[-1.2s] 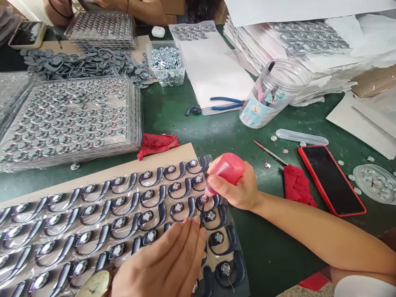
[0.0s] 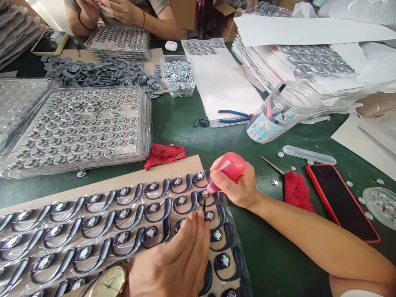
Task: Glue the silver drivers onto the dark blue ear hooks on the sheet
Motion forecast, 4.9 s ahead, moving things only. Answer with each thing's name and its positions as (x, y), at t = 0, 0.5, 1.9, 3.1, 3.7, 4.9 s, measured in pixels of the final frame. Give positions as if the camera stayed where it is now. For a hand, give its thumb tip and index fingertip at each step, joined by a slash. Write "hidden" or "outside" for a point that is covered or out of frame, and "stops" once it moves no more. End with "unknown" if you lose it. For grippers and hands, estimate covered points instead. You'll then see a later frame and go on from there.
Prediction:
red glue bottle: (228, 169) (230, 166) (231, 166) (220, 151) (218, 150) (224, 148)
black tweezers: (204, 207) (204, 206) (203, 205) (199, 186) stops
left hand: (199, 265)/(209, 236) (201, 268)/(211, 232) (192, 252)/(208, 229) (192, 235)/(205, 207) (191, 234)/(206, 206) (187, 223)/(203, 202)
right hand: (209, 177)/(215, 184) (211, 171)/(217, 182) (213, 168)/(220, 182) (203, 151)/(209, 166) (203, 151)/(209, 165) (208, 147)/(215, 162)

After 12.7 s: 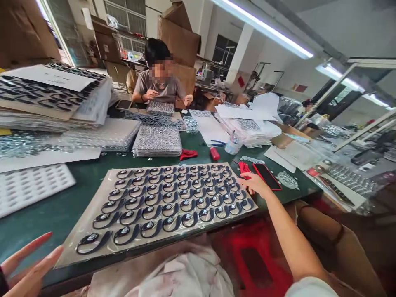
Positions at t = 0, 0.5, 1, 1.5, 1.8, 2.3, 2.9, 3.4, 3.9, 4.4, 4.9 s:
red glue bottle: (215, 153) (213, 153) (213, 144) (245, 151) (265, 162) (262, 159) (265, 144) (181, 147) (143, 146) (101, 170) (119, 159)
black tweezers: hidden hidden (156, 174) (190, 161) (228, 160) (228, 150) (228, 134) (139, 160) (66, 206) (36, 202) (73, 204)
sheet of dark blue ear hooks: (170, 202) (179, 198) (190, 193) stops
red cloth: (244, 168) (244, 168) (244, 168) (244, 168) (244, 168) (250, 166) (242, 149) (155, 168) (84, 192) (90, 199) (90, 212)
right hand: (238, 179)/(240, 177) (211, 150)/(211, 149) (214, 139)/(208, 148) (243, 147)/(239, 157) (259, 159)/(258, 162) (255, 158)/(256, 157) (255, 146)/(257, 140) (173, 157)/(173, 142) (145, 142)/(140, 154) (95, 174)/(96, 171) unknown

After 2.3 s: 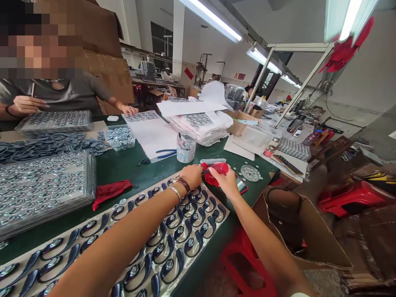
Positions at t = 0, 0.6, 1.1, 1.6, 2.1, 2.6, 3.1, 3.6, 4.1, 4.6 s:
red glue bottle: (218, 169) (208, 164) hidden hidden hidden hidden outside outside outside outside
black tweezers: (173, 170) (162, 152) hidden hidden hidden hidden hidden outside outside outside
red cloth: (210, 177) (187, 171) hidden hidden hidden hidden hidden hidden hidden hidden
left hand: (205, 177)/(201, 172) (185, 158)/(181, 160) unknown
right hand: (211, 169)/(213, 166) (197, 168)/(201, 154) unknown

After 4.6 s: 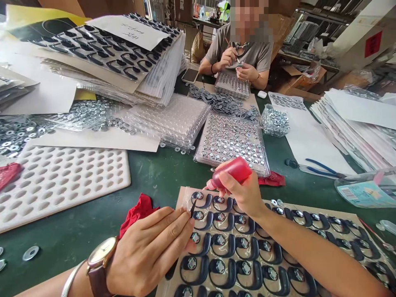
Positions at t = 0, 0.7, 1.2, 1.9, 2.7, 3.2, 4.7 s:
red glue bottle: (231, 173) (222, 177) (223, 178) (223, 176) (226, 175) (227, 175) (232, 180)
black tweezers: (192, 210) (196, 207) (197, 203) (198, 202) (196, 202) (195, 197) (192, 214)
left hand: (184, 240)/(194, 225) (191, 252)/(196, 234) (191, 244)/(199, 227) (191, 240)/(198, 226) (184, 231)/(197, 220) (189, 212)/(196, 211) (182, 243)/(191, 230)
right hand: (219, 175)/(217, 176) (207, 184)/(210, 179) (208, 184)/(211, 182) (208, 182)/(210, 182) (211, 178)/(214, 179) (213, 176)/(215, 181) (215, 185)/(217, 187)

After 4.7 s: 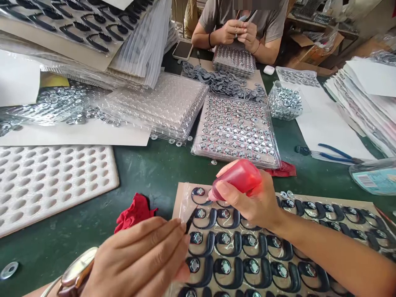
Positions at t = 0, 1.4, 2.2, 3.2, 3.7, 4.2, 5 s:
red glue bottle: (237, 180) (233, 193) (235, 194) (233, 221) (230, 224) (234, 219) (236, 223)
black tweezers: (189, 221) (194, 234) (194, 231) (190, 268) (190, 267) (190, 266) (189, 264)
left hand: (179, 260)/(189, 241) (182, 281)/(191, 261) (179, 268)/(194, 253) outside outside unknown
right hand: (217, 187)/(219, 188) (213, 200)/(217, 200) (215, 202)/(217, 201) (210, 240)/(213, 221) (205, 244)/(211, 227) (211, 229)/(218, 227) (214, 234)/(220, 234)

